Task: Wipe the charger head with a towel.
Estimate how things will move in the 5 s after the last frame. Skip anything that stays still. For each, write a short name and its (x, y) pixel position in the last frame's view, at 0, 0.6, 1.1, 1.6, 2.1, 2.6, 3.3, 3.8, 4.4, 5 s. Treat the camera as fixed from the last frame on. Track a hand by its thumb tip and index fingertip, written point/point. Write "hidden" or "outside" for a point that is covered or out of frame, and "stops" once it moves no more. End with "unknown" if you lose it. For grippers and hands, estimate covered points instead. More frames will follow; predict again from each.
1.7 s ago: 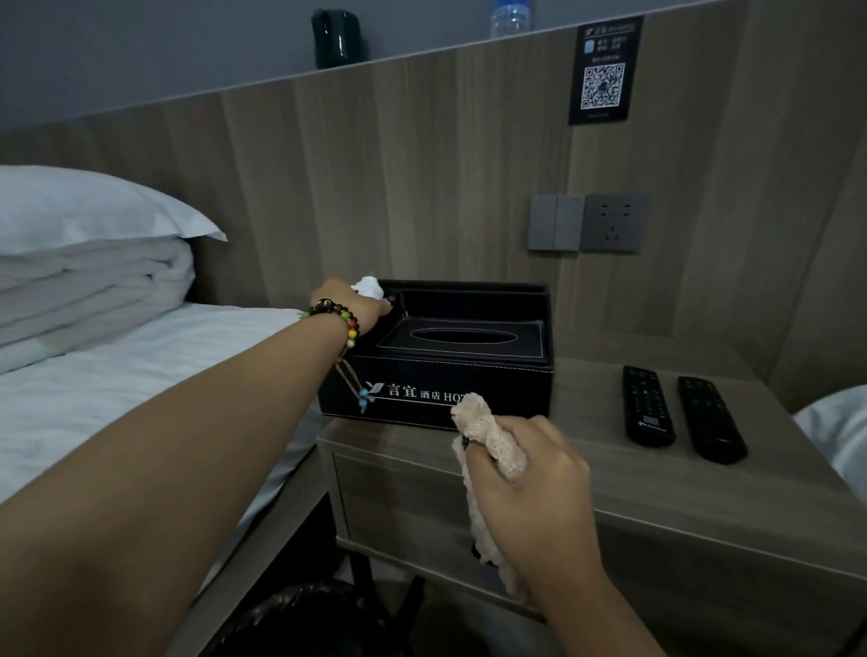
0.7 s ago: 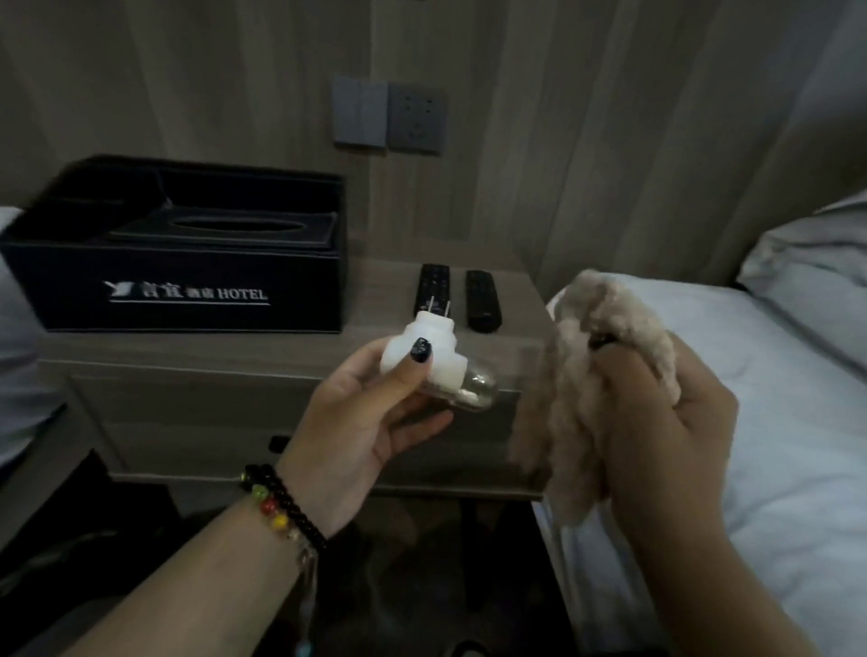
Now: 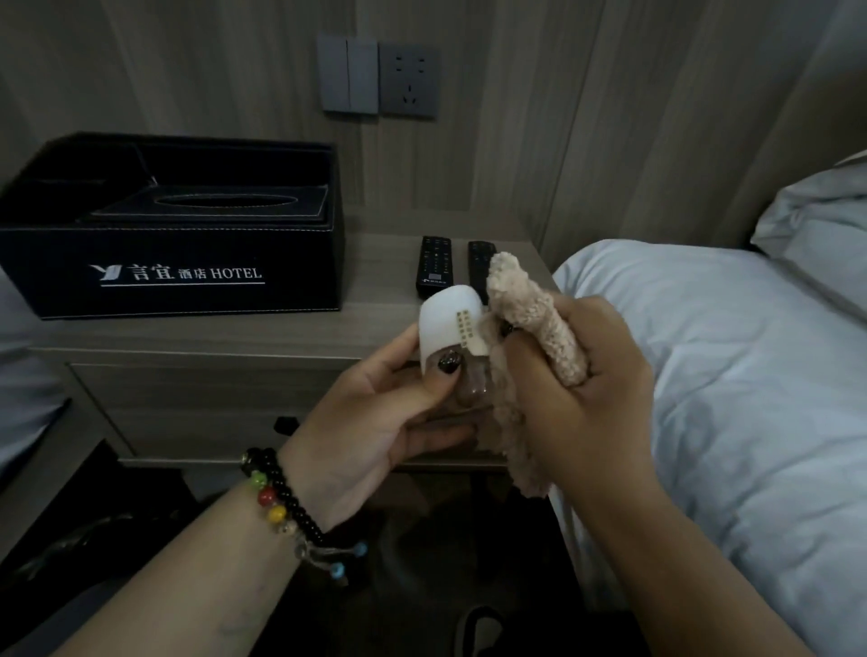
white plug-in charger head with clear bottle: (455, 341) (454, 345) (491, 364) (481, 360) (462, 330) (440, 300) (446, 317) (429, 340) (457, 336) (443, 333)
beige fluffy towel: (522, 345) (515, 352) (558, 327) (542, 318) (520, 302) (510, 322) (514, 306) (485, 327) (540, 318) (510, 348)
left hand: (459, 377)/(466, 322) (459, 387)/(463, 315) (470, 398)/(483, 312) (469, 391)/(471, 303) (473, 363)/(415, 322) (428, 333)/(467, 325) (448, 364)/(476, 351) (474, 417)/(443, 352) (461, 413)/(447, 324) (399, 342)/(427, 296)
right hand: (514, 328)/(507, 301) (505, 328)/(498, 321) (550, 308)/(552, 311) (528, 305)/(531, 295) (511, 291)/(507, 274) (498, 322)/(510, 286) (502, 315)/(508, 285) (479, 348)/(489, 296) (527, 323)/(527, 287) (504, 329)/(488, 317)

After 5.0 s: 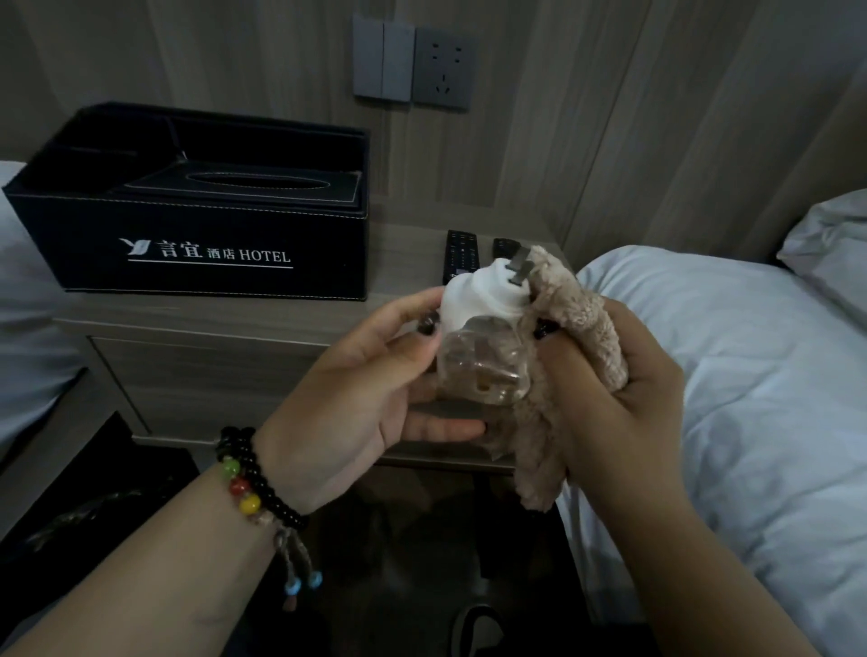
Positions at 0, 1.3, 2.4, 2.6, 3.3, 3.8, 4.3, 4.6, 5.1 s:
white plug-in charger head with clear bottle: (485, 332) (438, 318) (450, 362) (494, 362) (495, 360) (487, 345) (468, 333) (458, 324) (471, 337)
beige fluffy towel: (555, 352) (498, 342) (522, 353) (607, 330) (583, 355) (560, 337) (544, 354) (522, 367) (561, 383)
left hand: (442, 339)/(467, 292) (454, 344)/(478, 327) (494, 402)/(480, 305) (487, 409)/(487, 318) (501, 414)/(493, 314) (515, 418)/(496, 319) (471, 341)/(509, 328) (451, 343)/(508, 335) (452, 355)/(483, 349)
right hand: (550, 332)/(534, 319) (493, 356)/(510, 311) (512, 354)/(527, 308) (592, 329)/(598, 289) (568, 345)/(566, 320) (541, 348)/(556, 300) (526, 367)/(547, 304) (509, 384)/(522, 323) (579, 359)/(569, 357)

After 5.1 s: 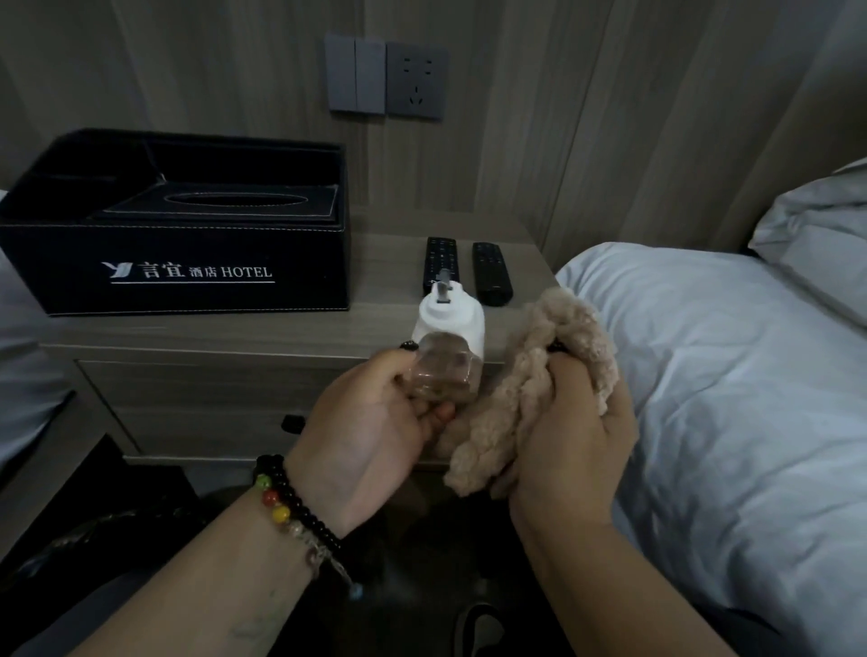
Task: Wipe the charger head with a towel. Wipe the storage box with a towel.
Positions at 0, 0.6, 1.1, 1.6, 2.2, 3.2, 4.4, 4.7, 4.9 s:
white plug-in charger head with clear bottle: (447, 340) (448, 336) (477, 346) (466, 340) (482, 212) (447, 209) (357, 182) (357, 182) hidden
beige fluffy towel: (535, 379) (501, 379) (538, 347) (529, 354) (530, 321) (527, 322) (415, 306) (416, 282) (514, 314)
black leather hotel storage box: (190, 225) (190, 225) (190, 225) (190, 225) (190, 225) (190, 225) (190, 225) (232, 281) (318, 311)
left hand: (429, 358)/(460, 351) (436, 372)/(455, 340) (469, 376)/(484, 346) (438, 376)/(456, 336) (458, 246)/(446, 222) (415, 227)/(390, 211) outside outside/(70, 289) (95, 311)/(122, 315)
right hand: (551, 356)/(541, 354) (504, 352)/(491, 349) (531, 327)/(532, 318) (506, 347)/(500, 315) (529, 292)/(528, 279) (529, 280)/(522, 285) (431, 262)/(416, 277) (409, 239)/(402, 256) (510, 279)/(497, 281)

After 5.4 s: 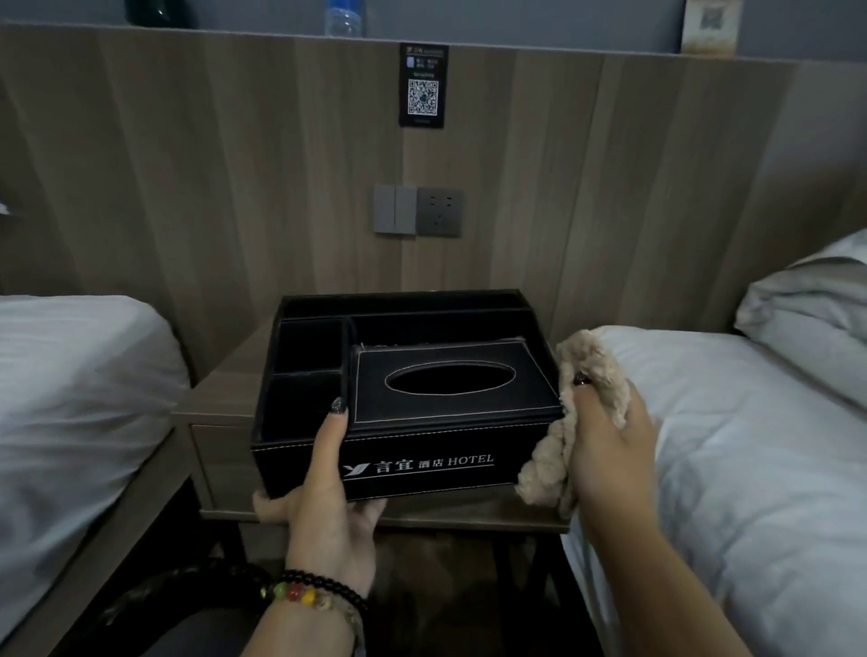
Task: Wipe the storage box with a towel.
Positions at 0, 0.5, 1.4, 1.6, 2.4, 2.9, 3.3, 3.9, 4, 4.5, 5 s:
beige fluffy towel: (572, 413) (384, 413) (363, 410) (364, 385) (395, 353) (388, 315) (346, 373) (347, 391) (346, 396) (353, 361) (439, 371)
black leather hotel storage box: (410, 396) (420, 395) (425, 393) (426, 394) (421, 395) (429, 397) (434, 397) (424, 394) (428, 393) (430, 393) (422, 396)
left hand: (347, 408)/(310, 429) (350, 426)/(364, 434) (356, 440)/(362, 442) (358, 436)/(367, 445) (355, 436)/(367, 442) (362, 433)/(371, 454) (364, 434)/(365, 454) (353, 431)/(354, 450) (352, 432)/(352, 452) (356, 436)/(363, 448) (357, 440)/(362, 446)
right hand: (584, 385)/(572, 379) (391, 429)/(377, 383) (384, 426)/(352, 391) (392, 398)/(360, 372) (409, 360)/(391, 329) (392, 332)/(381, 291) (361, 394)/(336, 368) (389, 395)/(330, 380) (388, 401)/(328, 386) (378, 381)/(345, 346) (437, 382)/(424, 359)

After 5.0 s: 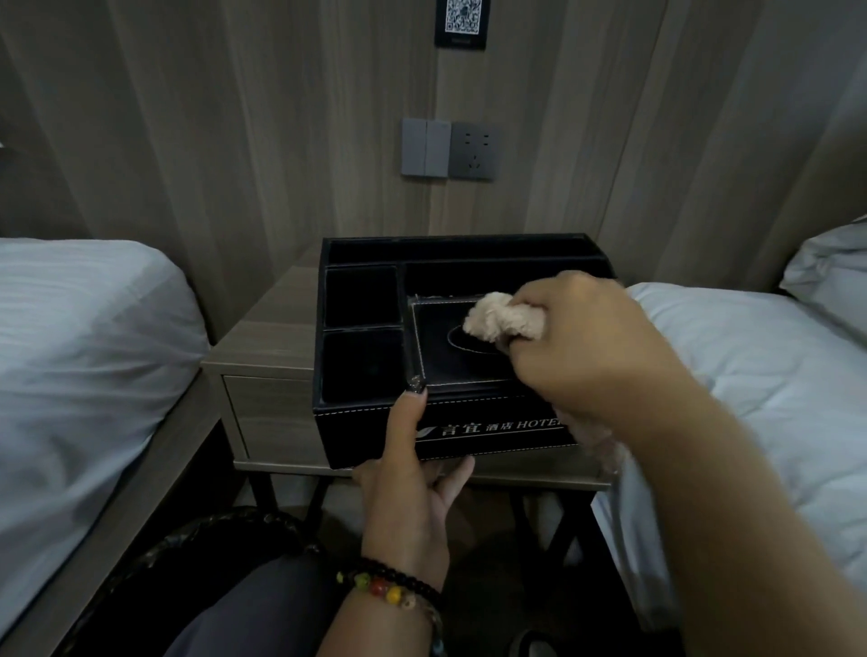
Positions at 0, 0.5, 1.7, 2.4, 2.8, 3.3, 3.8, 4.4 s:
beige fluffy towel: (508, 321) (587, 317) (412, 300) (474, 289) (458, 368) (534, 245) (458, 265) (394, 266)
black leather hotel storage box: (474, 350) (465, 350) (470, 349) (491, 352) (487, 351) (483, 358) (485, 352) (493, 354)
left hand: (423, 394)/(411, 401) (420, 393)/(411, 409) (420, 386)/(408, 402) (447, 396)/(441, 403) (442, 398)/(442, 401) (442, 389)/(431, 410) (441, 386)/(437, 410) (443, 391)/(433, 418)
right hand: (507, 333)/(489, 308) (596, 328)/(584, 295) (437, 311)/(420, 276) (488, 305)/(485, 291) (492, 404)/(457, 356) (551, 268)/(537, 219) (491, 284)/(454, 251) (419, 282)/(406, 257)

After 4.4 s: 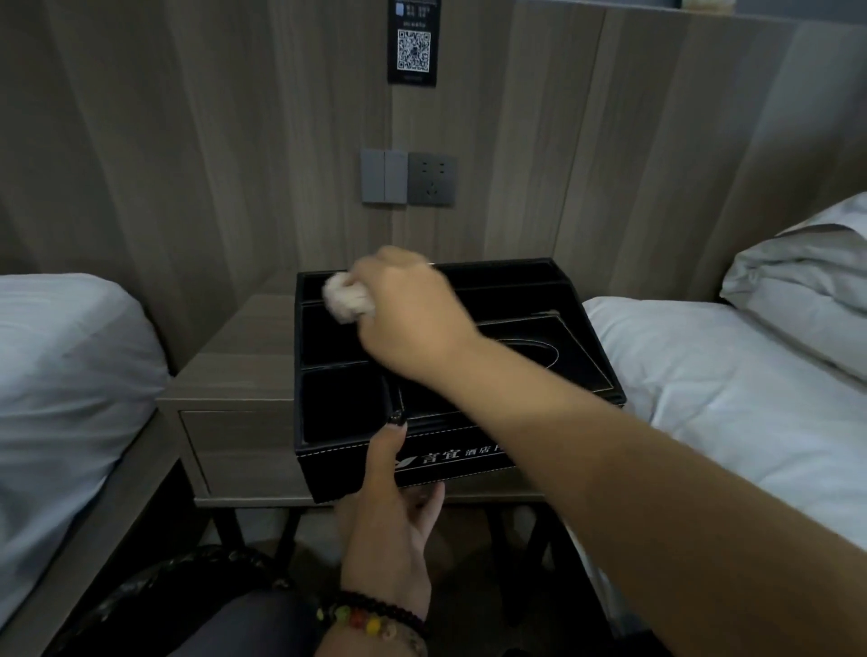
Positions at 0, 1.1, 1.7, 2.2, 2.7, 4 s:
beige fluffy towel: (348, 297) (317, 387) (353, 320) (362, 358) (379, 416) hidden
left hand: (399, 416)/(392, 443) (401, 419)/(383, 438) (400, 414)/(381, 442) (405, 426)/(372, 424) (410, 439)/(358, 442) unknown
right hand: (373, 311)/(359, 287) (366, 388)/(306, 387) (390, 321)/(336, 306) (390, 363)/(339, 343) (407, 423)/(347, 411) unknown

